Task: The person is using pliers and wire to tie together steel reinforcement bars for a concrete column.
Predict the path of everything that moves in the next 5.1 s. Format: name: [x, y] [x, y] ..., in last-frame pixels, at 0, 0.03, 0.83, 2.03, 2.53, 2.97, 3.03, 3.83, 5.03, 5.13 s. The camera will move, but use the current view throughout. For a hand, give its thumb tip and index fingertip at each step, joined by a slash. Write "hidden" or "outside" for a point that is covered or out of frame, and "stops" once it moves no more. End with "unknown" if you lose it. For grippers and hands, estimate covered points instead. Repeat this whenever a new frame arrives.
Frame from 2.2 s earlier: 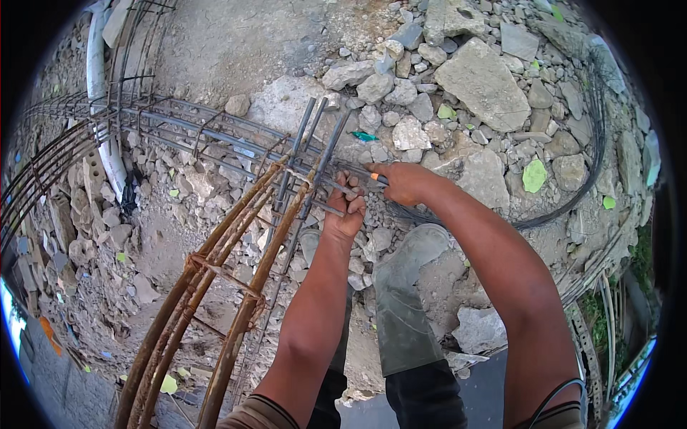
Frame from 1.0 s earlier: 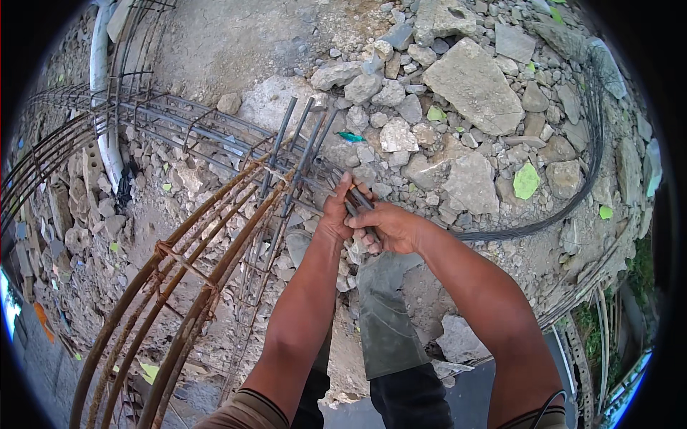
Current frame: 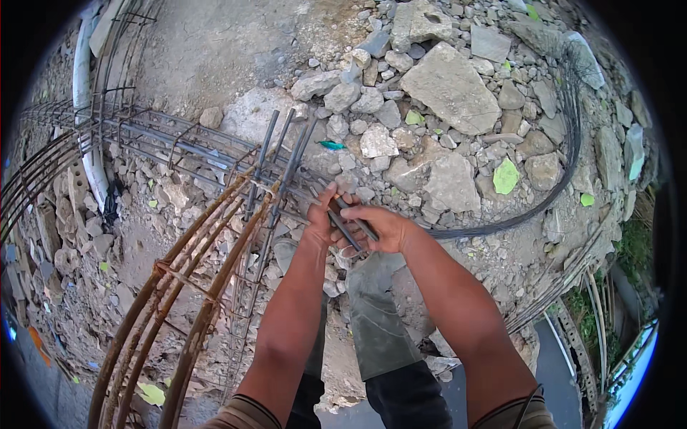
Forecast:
pliers with orange-banded dark handles: [343, 214] [342, 215] [340, 197] [335, 214] [335, 198] [337, 205] [340, 206] [339, 211] [317, 359] [293, 362]
left hand: [336, 181]/[344, 189] [334, 180]/[342, 188] [329, 183]/[336, 186] [327, 185]/[324, 186] [333, 183]/[335, 188] [331, 182]/[337, 190] [330, 181]/[340, 187] [327, 189]/[342, 193] [374, 424]/[375, 424] outside
right hand: [344, 225]/[345, 222] [344, 222]/[342, 223] [355, 224]/[360, 207] [338, 226]/[329, 226] [352, 215]/[355, 209] [342, 218]/[341, 221] [337, 219]/[337, 225] [347, 218]/[342, 218] outside outside

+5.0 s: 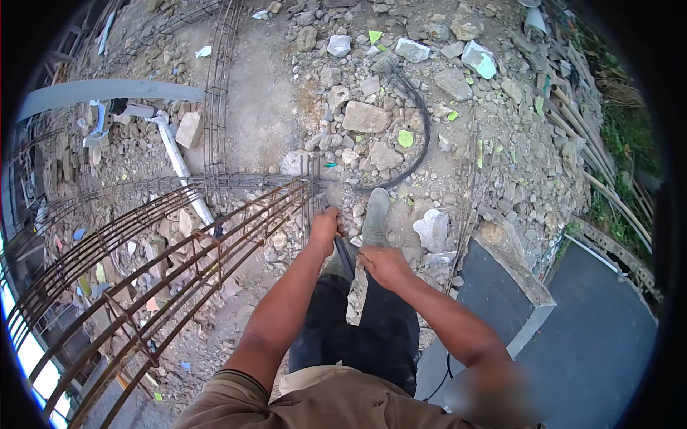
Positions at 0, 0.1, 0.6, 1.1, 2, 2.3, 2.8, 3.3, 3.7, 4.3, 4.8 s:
pliers with orange-banded dark handles: [341, 249] [327, 242] [333, 251] [354, 285] [455, 203] [419, 171] stops
short piece of thin tie wire: hidden hidden hidden [303, 362] [314, 328] [317, 316] [300, 336] [344, 334] [360, 275] [337, 202] [330, 199]
left hand: [340, 215]/[343, 218] [319, 216]/[321, 219] [310, 308]/[340, 297] [303, 365]/[314, 354] [243, 342]/[245, 334] [306, 319]/[302, 307] [285, 314]/[281, 308] [313, 339]/[314, 327] [341, 286]/[342, 280] [335, 209]/[333, 207] [333, 204]/[331, 201]
right hand: [359, 258]/[367, 258] [341, 281]/[350, 282] [332, 322]/[327, 311] [336, 367]/[329, 362] [443, 205]/[455, 201] [325, 323]/[318, 307] [322, 370]/[329, 360] [374, 346]/[379, 342] [373, 274]/[376, 275] [344, 193]/[344, 192] [329, 191]/[326, 183]

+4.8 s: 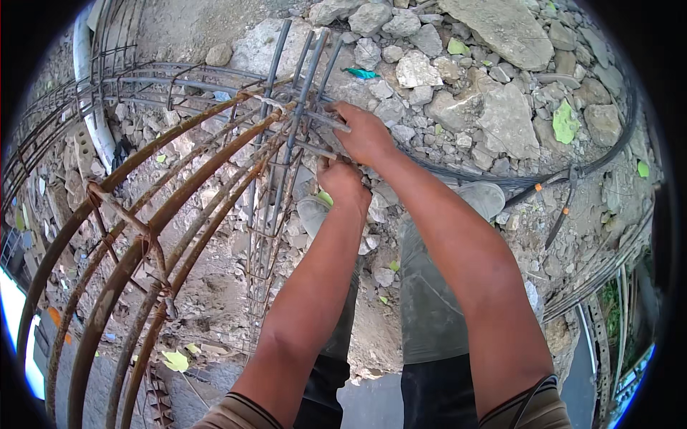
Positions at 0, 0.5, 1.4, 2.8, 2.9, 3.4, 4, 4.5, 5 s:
short piece of thin tie wire: [334, 145] [347, 180] [352, 174] [339, 125] [341, 123] [331, 133] hidden hidden hidden
left hand: [336, 155]/[334, 147] [346, 193]/[350, 179] [338, 156]/[344, 157] [321, 128]/[325, 124] [317, 130]/[325, 125] [323, 134]/[313, 123] [319, 133]/[313, 129] [316, 145]/[325, 139] [322, 143]/[315, 131]
right hand: [338, 128]/[336, 107] [361, 166]/[357, 151] [358, 182]/[362, 176] [344, 121]/[342, 122] [347, 122]/[343, 124] [340, 131]/[335, 116] [305, 129]/[300, 115] [302, 130]/[306, 118] [314, 131]/[309, 113]

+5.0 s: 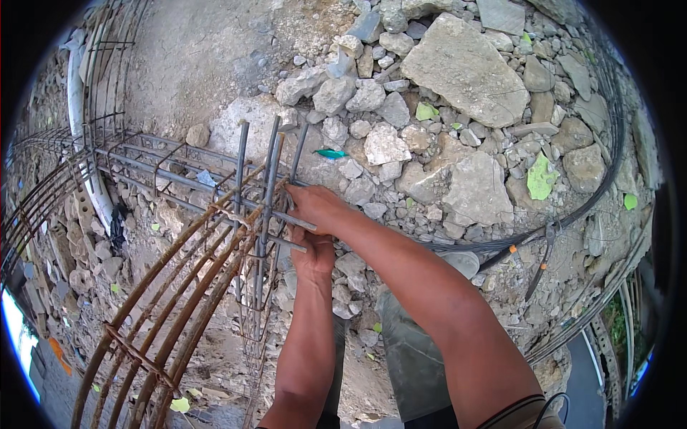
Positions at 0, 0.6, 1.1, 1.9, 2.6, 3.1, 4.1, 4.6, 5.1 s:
left hand: [302, 222]/[296, 208] [301, 221]/[301, 214] [300, 223]/[302, 214] [300, 226]/[303, 214] [304, 226]/[302, 210] [307, 222]/[305, 209] [299, 213]/[307, 204] [287, 220]/[297, 204] [302, 207]/[309, 204]
right hand: [293, 212]/[289, 192] [283, 197]/[277, 196] [291, 206]/[288, 196] [294, 211]/[292, 189] [292, 207]/[291, 193] [303, 203]/[294, 187] [313, 211]/[306, 208] [301, 228]/[296, 223] [536, 251]/[551, 245]

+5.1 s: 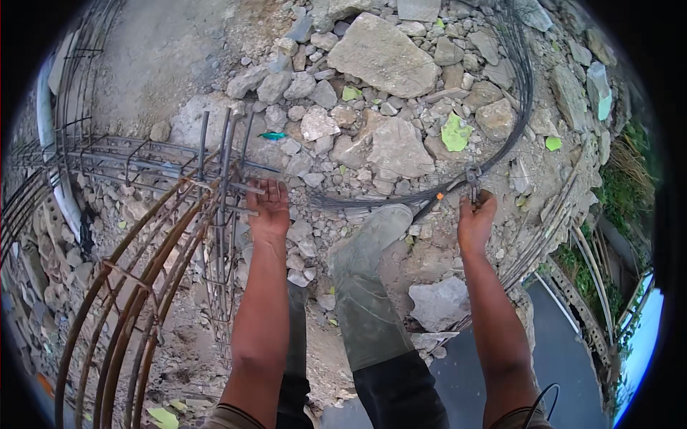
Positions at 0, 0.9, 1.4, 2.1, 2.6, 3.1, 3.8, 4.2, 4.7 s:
pliers with orange-banded dark handles: [462, 195] [408, 231] [272, 202] [275, 201] [262, 216] [272, 212] [270, 220] [266, 216] [270, 221]
left hand: [249, 186]/[255, 184] [251, 189]/[256, 183] [247, 193]/[255, 196] [283, 228]/[289, 233] [258, 193]/[271, 198] [260, 188]/[273, 194] stops
right hand: [464, 198]/[479, 193] [406, 180]/[390, 164] [269, 214]/[266, 204] [280, 213]/[277, 184] [279, 227]/[280, 190] [288, 240]/[298, 225] [280, 234]/[286, 225] [279, 234]/[289, 224] [276, 232]/[279, 234]

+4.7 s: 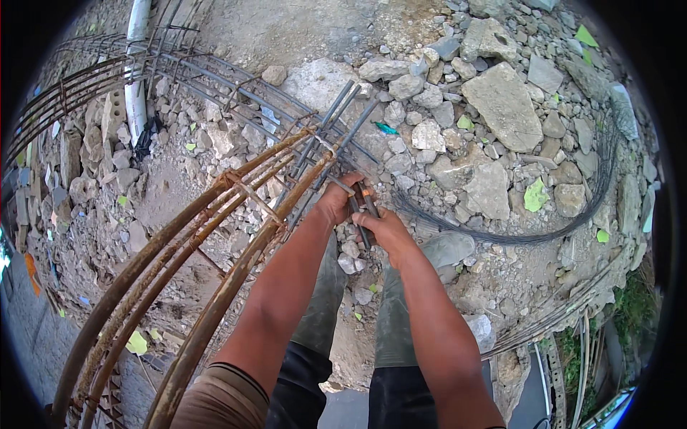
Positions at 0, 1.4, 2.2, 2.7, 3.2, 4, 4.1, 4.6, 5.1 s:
pliers with orange-banded dark handles: [362, 204] [357, 200] [383, 192] [475, 371] outside hidden hidden hidden [585, 419]
left hand: [359, 170]/[365, 181] [356, 169]/[364, 180] [361, 184]/[361, 195] [317, 342]/[310, 349] outside unknown
right hand: [361, 216]/[358, 218] [358, 201]/[348, 208] [393, 221]/[401, 210] [463, 377]/[476, 359] outside unknown

